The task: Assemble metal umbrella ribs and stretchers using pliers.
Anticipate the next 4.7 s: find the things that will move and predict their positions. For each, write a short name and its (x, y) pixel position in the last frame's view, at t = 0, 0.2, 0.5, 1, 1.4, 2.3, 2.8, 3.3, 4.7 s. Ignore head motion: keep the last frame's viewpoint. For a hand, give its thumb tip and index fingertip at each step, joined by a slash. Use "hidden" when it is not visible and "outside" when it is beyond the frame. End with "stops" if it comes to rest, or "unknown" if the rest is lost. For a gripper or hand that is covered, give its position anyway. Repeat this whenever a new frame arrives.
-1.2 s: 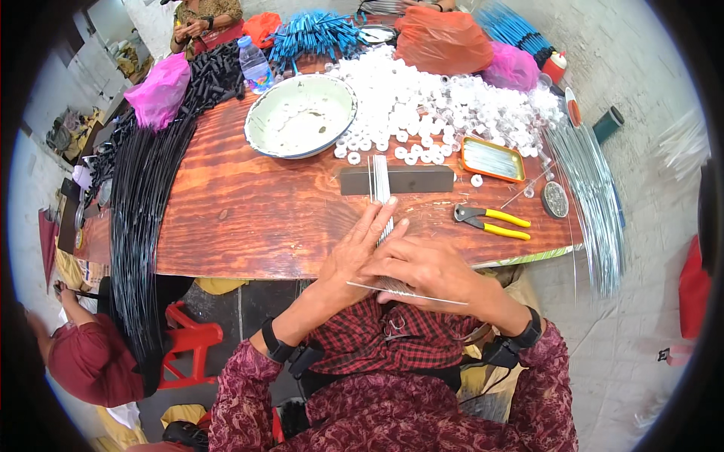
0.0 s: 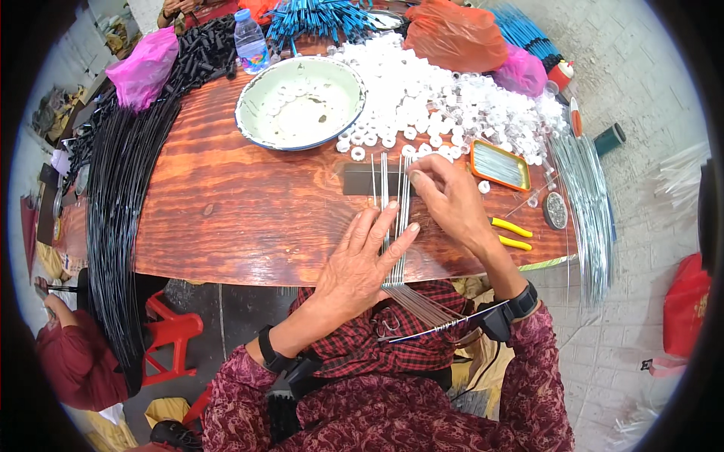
left hand: (401, 287)/(414, 230) (401, 286)/(414, 230) (401, 286)/(415, 231) (401, 287)/(416, 232) (403, 284)/(416, 232) (403, 287)/(411, 225) (396, 281)/(411, 227) (386, 268)/(400, 231) (373, 263)/(401, 227)
right hand: (417, 174)/(413, 168) (410, 160)/(396, 151) (414, 158)/(396, 151) (415, 165)/(403, 155) (421, 194)/(411, 185) (404, 187)/(411, 192) (424, 223)/(418, 212) (395, 300)/(384, 286) (502, 156)/(503, 154)

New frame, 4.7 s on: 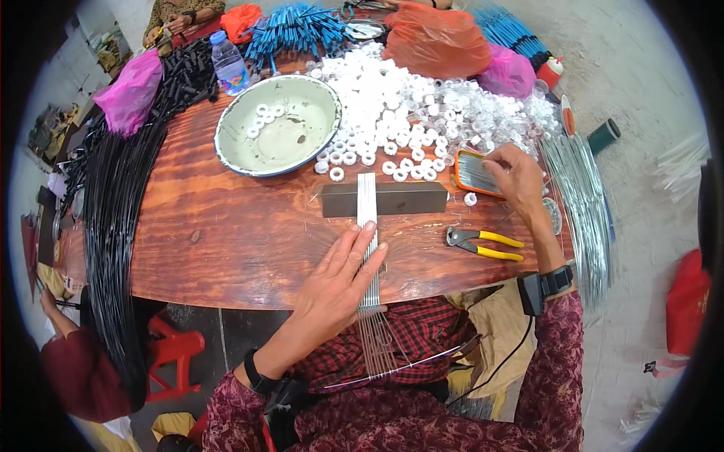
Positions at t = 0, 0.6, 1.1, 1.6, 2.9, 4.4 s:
bundle of metal umbrella ribs with stretchers: (370, 277) (371, 282) (370, 282) (369, 283) (371, 283) (373, 254)
left hand: (357, 284)/(382, 247) (360, 286)/(384, 247) (367, 287)/(384, 246) (377, 292)/(385, 249) stops
right hand: (487, 164)/(488, 161) (409, 178)/(390, 171) (407, 177)/(388, 171) (403, 177)/(387, 170) (390, 175)/(376, 171) (374, 327)/(369, 306)

